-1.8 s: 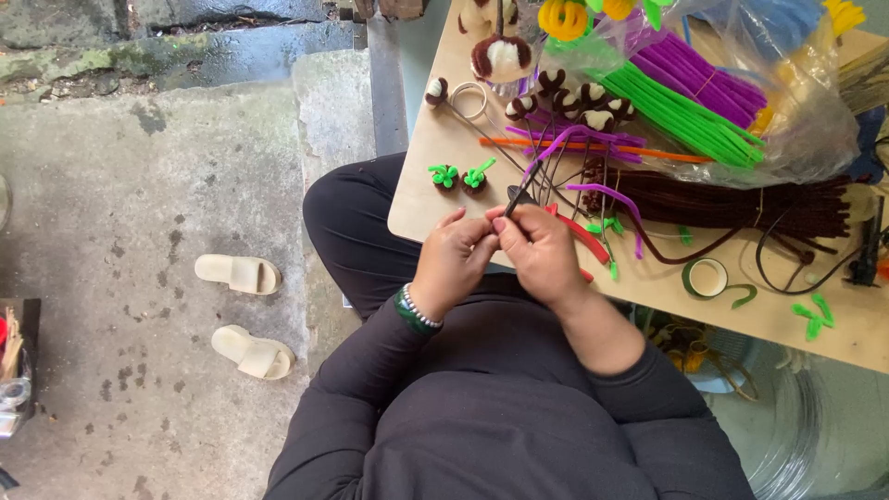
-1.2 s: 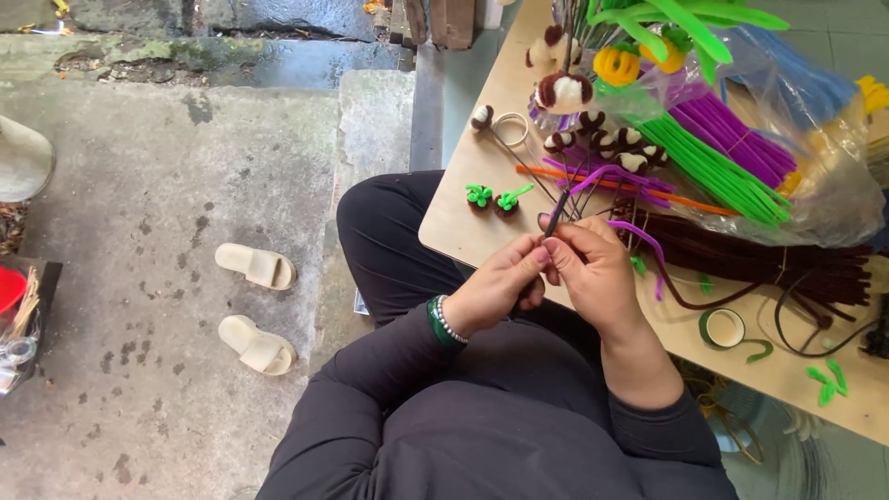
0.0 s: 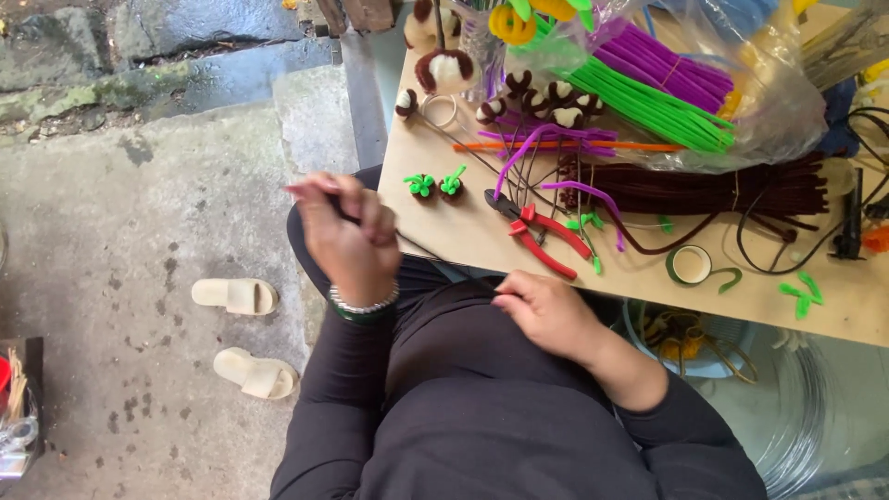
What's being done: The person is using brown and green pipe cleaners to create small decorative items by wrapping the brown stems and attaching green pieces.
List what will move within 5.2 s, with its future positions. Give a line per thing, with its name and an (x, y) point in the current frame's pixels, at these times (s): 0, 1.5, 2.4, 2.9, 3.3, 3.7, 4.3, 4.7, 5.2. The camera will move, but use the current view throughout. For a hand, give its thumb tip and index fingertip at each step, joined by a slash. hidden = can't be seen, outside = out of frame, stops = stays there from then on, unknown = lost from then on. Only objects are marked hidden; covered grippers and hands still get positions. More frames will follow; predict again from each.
black pencil: (458, 269) (434, 167) stops
coiled brown pipe cleaner: (347, 214) (464, 243) (441, 230) (425, 220) (433, 224) (438, 230) (453, 235) (449, 238) (467, 241)
green pipe cleaner: hidden hidden (605, 268) (490, 279) (485, 279) (482, 286) (487, 288) (475, 289) (475, 262)
left hand: (289, 186)/(331, 190) (449, 209)/(470, 228) (515, 250)/(537, 272) (365, 181)/(417, 186) (374, 189)/(426, 194) (382, 194)/(434, 205) (407, 199)/(457, 216) (407, 196)/(457, 215) (432, 194)/(482, 212)
right hand: (497, 296)/(499, 296) (733, 123)/(718, 111) (629, 246)/(615, 245) (494, 289)/(492, 297) (489, 284)/(487, 294) (483, 294)/(478, 307) (480, 299)/(481, 308) (479, 301)/(478, 312) (481, 286)/(478, 308)

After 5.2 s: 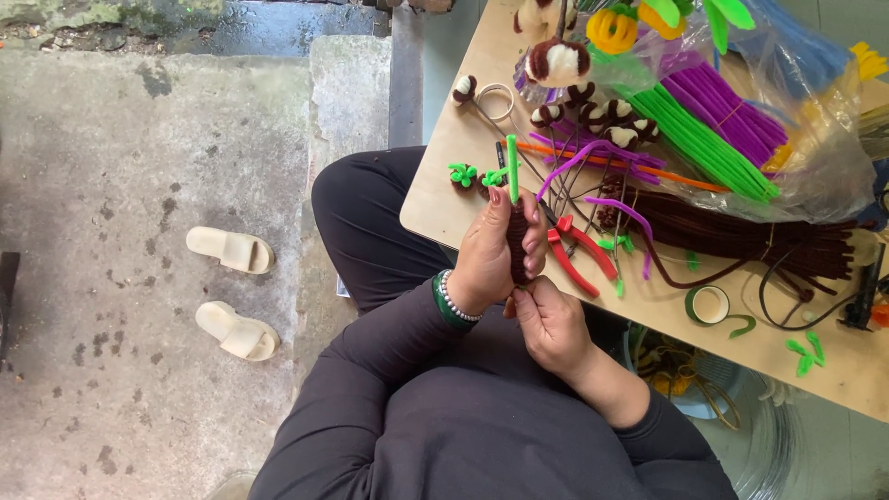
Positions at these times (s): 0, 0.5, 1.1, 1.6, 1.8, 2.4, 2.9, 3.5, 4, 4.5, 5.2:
coiled brown pipe cleaner: (517, 242) (466, 208) (484, 203) (506, 228) (509, 218) (524, 231) (520, 234) (526, 235) (527, 241) (537, 239) (541, 252)
green pipe cleaner: (518, 264) (493, 260) (501, 256) (517, 254) (521, 252) (528, 266) (531, 270) (530, 273) (539, 270) (544, 266) (561, 267)
left hand: (493, 188)/(537, 216) (432, 168)/(483, 181) (470, 176)/(485, 161) (502, 201)/(516, 185) (519, 215)/(527, 191) (538, 234)/(548, 211) (537, 236)/(540, 212) (537, 240)/(542, 216) (547, 254)/(541, 213) (547, 254)/(536, 226) (551, 274)/(537, 246)
right hand: (517, 289)/(509, 310) (543, 321)/(538, 290) (600, 247)/(596, 230) (544, 230)/(546, 215) (556, 226)/(554, 211) (561, 224)/(560, 219) (584, 237)/(591, 232) (562, 235)/(573, 238) (558, 227)/(566, 231) (585, 224)/(592, 231) (583, 242)/(589, 248)

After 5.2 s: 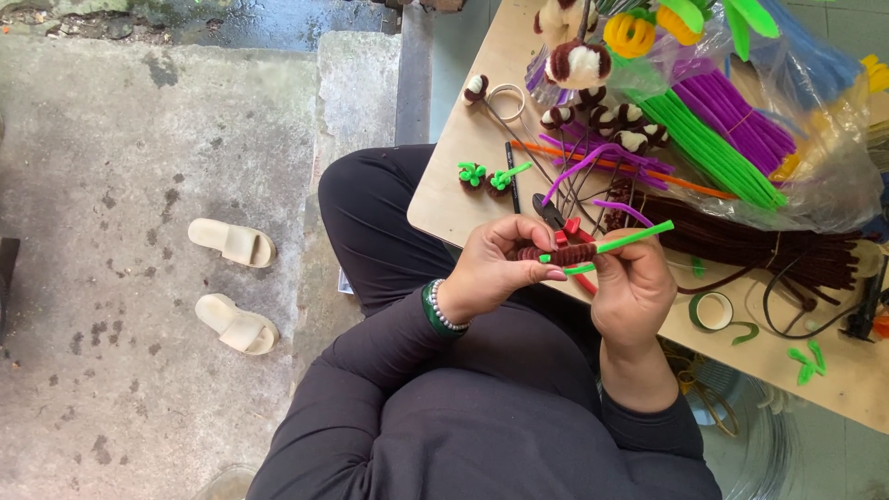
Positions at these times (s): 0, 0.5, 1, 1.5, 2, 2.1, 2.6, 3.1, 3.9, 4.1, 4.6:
coiled brown pipe cleaner: (553, 254) (545, 251) (547, 252) (547, 245) (536, 239) (531, 237) (562, 238) (554, 237) (582, 274) (581, 263) (577, 259)
green pipe cleaner: (572, 269) (558, 274) (557, 275) (547, 282) (552, 274) (551, 265) (589, 235) (583, 235) (591, 258) (595, 249) (598, 250)
left hand: (563, 276)/(549, 248) (563, 269)/(548, 238) (571, 269)/(563, 243) (568, 256)/(566, 236) (533, 225)/(542, 226) (524, 221)/(530, 225) (484, 204)/(492, 224) (468, 203)/(476, 227) (530, 252)/(529, 189) (553, 277)/(568, 259) (549, 275)/(564, 289)
right hand: (595, 246)/(601, 251) (568, 259)/(579, 251) (568, 260)/(582, 257) (586, 248)/(578, 244) (609, 236)/(596, 246) (615, 238)/(603, 247) (642, 239)/(631, 247) (646, 240)/(635, 248) (665, 241)/(653, 250) (671, 242)/(657, 251) (659, 253)/(645, 251)

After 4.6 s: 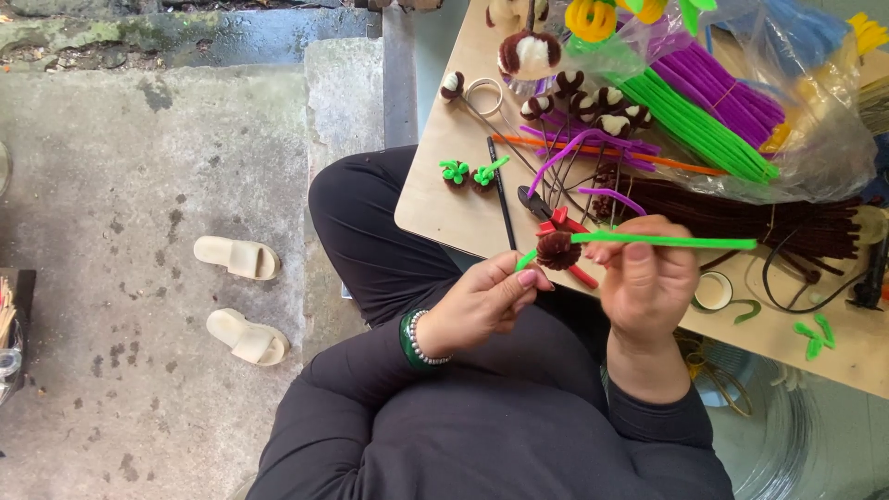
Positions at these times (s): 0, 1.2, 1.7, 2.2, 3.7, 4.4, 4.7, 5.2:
coiled brown pipe cleaner: (557, 250) (565, 263) (551, 285) (542, 238) (540, 248) (535, 246) (533, 245) (538, 238)
green pipe cleaner: (578, 239) (589, 252) (575, 282) (563, 225) (537, 225) (529, 223) stops
left hand: (531, 268)/(547, 281) (520, 261)/(531, 258) (531, 268)/(539, 269) (494, 227)/(520, 239) (530, 248)/(528, 234) (522, 237)/(523, 229) (516, 225)/(518, 230) (519, 229)/(521, 233)
right hand: (637, 237)/(625, 236) (597, 247)/(593, 243) (579, 252)/(574, 248) (556, 245)/(550, 237) (547, 240)/(546, 242) (539, 243)/(537, 248) (549, 226)/(545, 214) (565, 216)/(547, 218)

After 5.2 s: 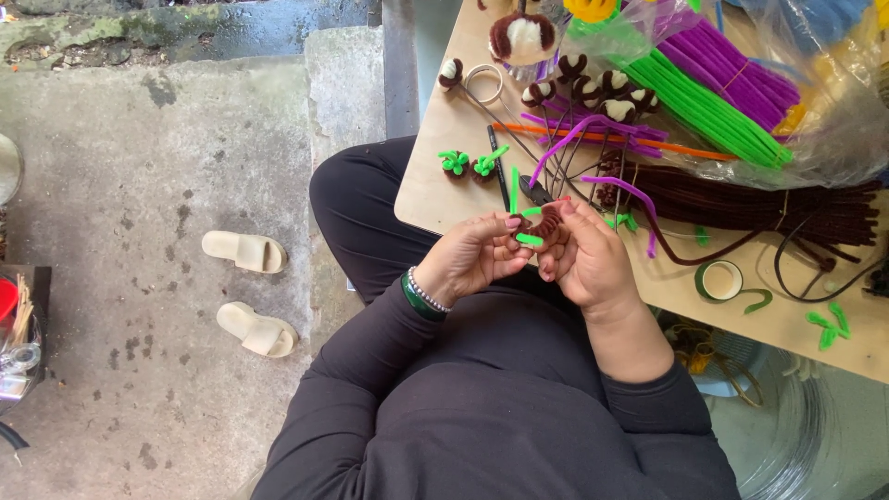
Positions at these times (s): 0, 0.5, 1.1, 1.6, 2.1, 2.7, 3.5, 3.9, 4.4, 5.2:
coiled brown pipe cleaner: (539, 229) (540, 243) (527, 252) (536, 251) (541, 231) (539, 243) (530, 223) (509, 214) (492, 210) (494, 231)
green pipe cleaner: (528, 212) (525, 234) (521, 237) (527, 237) (532, 207) (535, 222) (521, 205) (499, 205) (479, 205) (484, 217)
left hand: (519, 220)/(522, 224) (529, 246)/(528, 225) (526, 235)/(529, 238) (529, 241)/(530, 240) (522, 222)/(525, 201) (538, 236)/(538, 214) (513, 209)/(518, 199) (476, 185)/(492, 189) (453, 174)/(466, 181) (476, 190)/(488, 196)
right hand: (567, 205)/(548, 208) (559, 241)/(557, 223) (543, 250)/(540, 247) (555, 243)/(566, 237) (567, 215)/(568, 205) (545, 244)/(549, 222) (524, 249)/(524, 263) (519, 254)/(528, 276) (527, 264)/(535, 288) (494, 260)/(496, 269)

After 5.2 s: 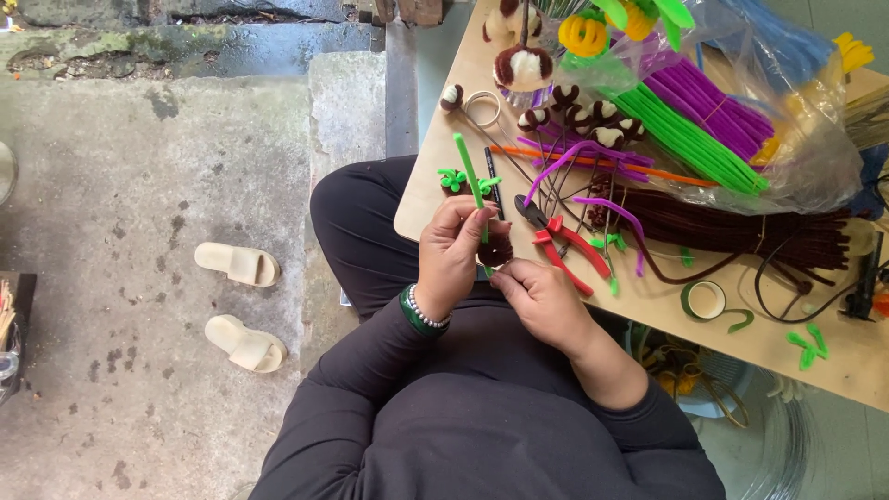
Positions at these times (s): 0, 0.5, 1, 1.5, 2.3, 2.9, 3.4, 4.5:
coiled brown pipe cleaner: (495, 249) (487, 250) (528, 240) (521, 244) (535, 260) (523, 260) (518, 258) (526, 279)
green pipe cleaner: (485, 235) (474, 235) (536, 225) (534, 234) (564, 271) (549, 273) (546, 268) (541, 267)
left hand: (479, 209)/(490, 214) (462, 200)/(473, 203) (482, 232)/(514, 203) (514, 246)/(519, 217) (494, 245)/(483, 244) (523, 262)/(526, 240) (518, 248)/(524, 239) (519, 273)/(507, 268)
right hand: (494, 276)/(495, 286) (496, 284)/(497, 296) (513, 268)/(507, 283) (517, 263)/(523, 255) (551, 271)/(560, 266) (528, 270)/(541, 264) (524, 269)/(533, 263) (539, 267)/(548, 263)

